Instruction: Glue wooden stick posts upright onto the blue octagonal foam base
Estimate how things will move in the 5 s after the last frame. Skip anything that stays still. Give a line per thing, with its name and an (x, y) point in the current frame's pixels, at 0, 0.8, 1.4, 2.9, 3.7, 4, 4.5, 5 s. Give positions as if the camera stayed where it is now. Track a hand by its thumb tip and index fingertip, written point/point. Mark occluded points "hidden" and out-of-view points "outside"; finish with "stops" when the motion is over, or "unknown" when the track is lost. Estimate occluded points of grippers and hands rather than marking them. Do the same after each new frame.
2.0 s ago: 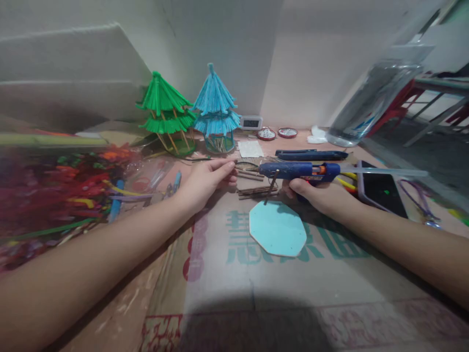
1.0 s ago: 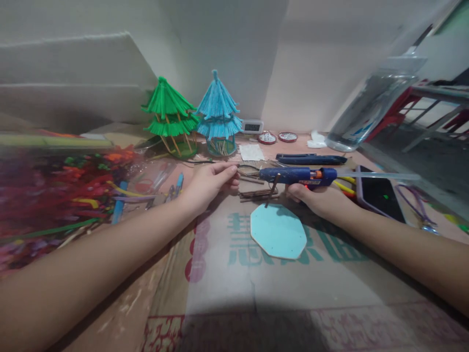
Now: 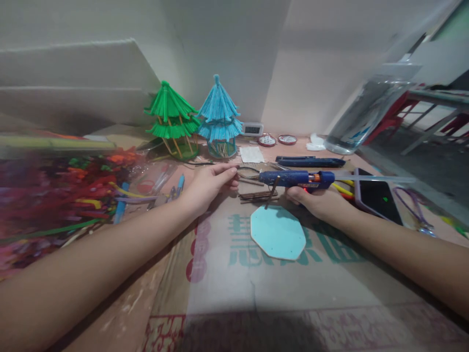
blue hot glue gun: (299, 180) (323, 148) (281, 128) (273, 141) stops
brown wooden stick: (248, 176) hidden hidden (312, 209) (293, 194) stops
left hand: (238, 170)/(240, 167) (239, 172)/(234, 164) (242, 174)/(231, 157) (269, 208)/(277, 180) (279, 261)/(275, 238) stops
right hand: (282, 187)/(292, 196) (307, 151)/(297, 168) (278, 138)/(277, 136) (312, 182)/(308, 202) (292, 182)/(290, 195) (289, 185)/(289, 196) stops

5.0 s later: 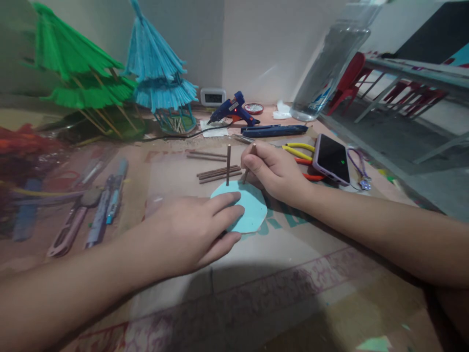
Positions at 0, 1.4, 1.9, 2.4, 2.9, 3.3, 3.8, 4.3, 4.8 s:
left hand: (236, 235)/(237, 213) (236, 235)/(236, 214) (237, 240)/(236, 216) (231, 223)/(223, 210) (214, 177)/(207, 184) (224, 192)/(227, 170) (231, 217)/(228, 171) (238, 232)/(233, 211) (237, 227)/(234, 212)
right hand: (243, 155)/(248, 170) (239, 158)/(249, 172) (244, 159)/(241, 154) (253, 160)/(241, 140) (243, 166)/(244, 162) (239, 169)/(242, 166) (238, 173)/(241, 172) (239, 172)/(241, 165) (241, 163)/(242, 161)

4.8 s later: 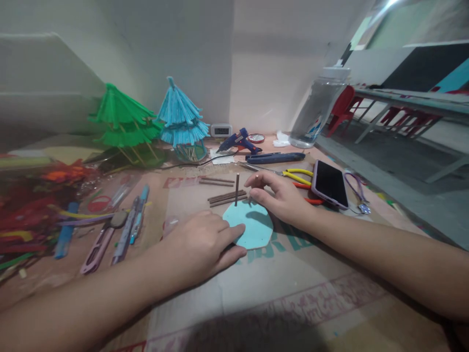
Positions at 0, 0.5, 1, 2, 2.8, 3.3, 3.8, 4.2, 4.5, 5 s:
left hand: (244, 249)/(241, 234) (244, 252)/(241, 234) (244, 250)/(242, 234) (242, 250)/(240, 235) (237, 192)/(234, 176) (242, 194)/(240, 185) (239, 192)/(239, 192) (240, 193)/(240, 194) (242, 194)/(242, 187) (241, 192)/(238, 177)
right hand: (247, 191)/(247, 188) (246, 190)/(245, 194) (246, 190)/(248, 197) (254, 190)/(249, 174) (248, 186)/(247, 178) (248, 189)/(246, 186) (249, 185)/(252, 190) stops

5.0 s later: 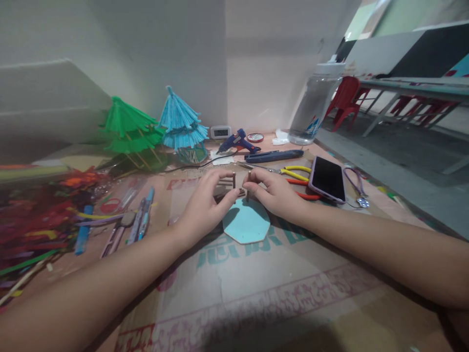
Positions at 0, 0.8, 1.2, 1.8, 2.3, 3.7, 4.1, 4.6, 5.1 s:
left hand: (237, 190)/(235, 176) (237, 190)/(236, 180) (235, 189)/(235, 188) (225, 184)/(224, 169) (247, 253)/(251, 235) (242, 255)/(243, 242) stops
right hand: (244, 184)/(248, 190) (245, 187)/(244, 169) (246, 183)/(248, 184) (246, 183)/(247, 181) (254, 176)/(248, 162) (248, 175)/(253, 176) (252, 186)/(244, 181) (241, 190)/(247, 196) (242, 192)/(237, 173)

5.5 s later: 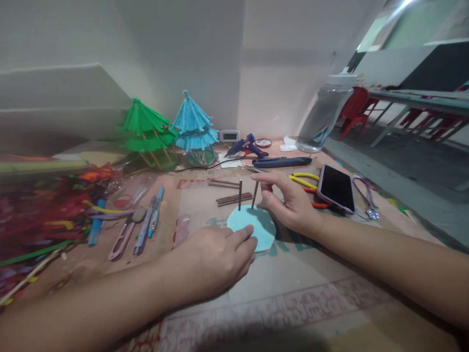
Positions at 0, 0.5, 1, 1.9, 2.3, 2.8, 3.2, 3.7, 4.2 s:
left hand: (248, 257)/(250, 246) (248, 257)/(251, 246) (249, 257)/(250, 246) (249, 253)/(234, 236) (249, 247)/(237, 238) (250, 247)/(240, 235) stops
right hand: (264, 192)/(250, 181) (265, 185)/(257, 170) (261, 177)/(256, 181) (259, 184)/(258, 178) (259, 183)/(258, 178) (258, 184)/(255, 180) (264, 189)/(247, 177) (256, 190)/(251, 177) (251, 192)/(252, 196)

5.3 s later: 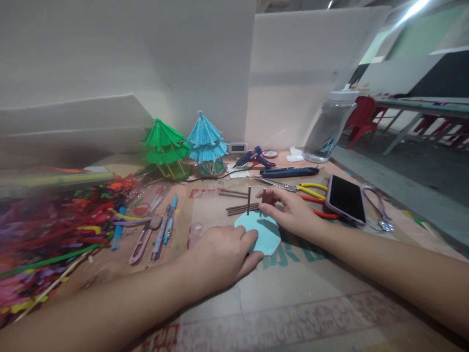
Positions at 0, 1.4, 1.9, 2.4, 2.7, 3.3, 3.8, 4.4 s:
left hand: (259, 256)/(251, 245) (257, 254)/(252, 240) (257, 254)/(250, 241) (257, 256)/(250, 243) (258, 255)/(250, 242) (246, 211)/(238, 176) (248, 207)/(247, 176) (249, 209)/(252, 183)
right hand: (259, 205)/(257, 199) (259, 203)/(262, 207) (268, 197)/(263, 175) (268, 201)/(258, 187) (264, 201)/(258, 187) stops

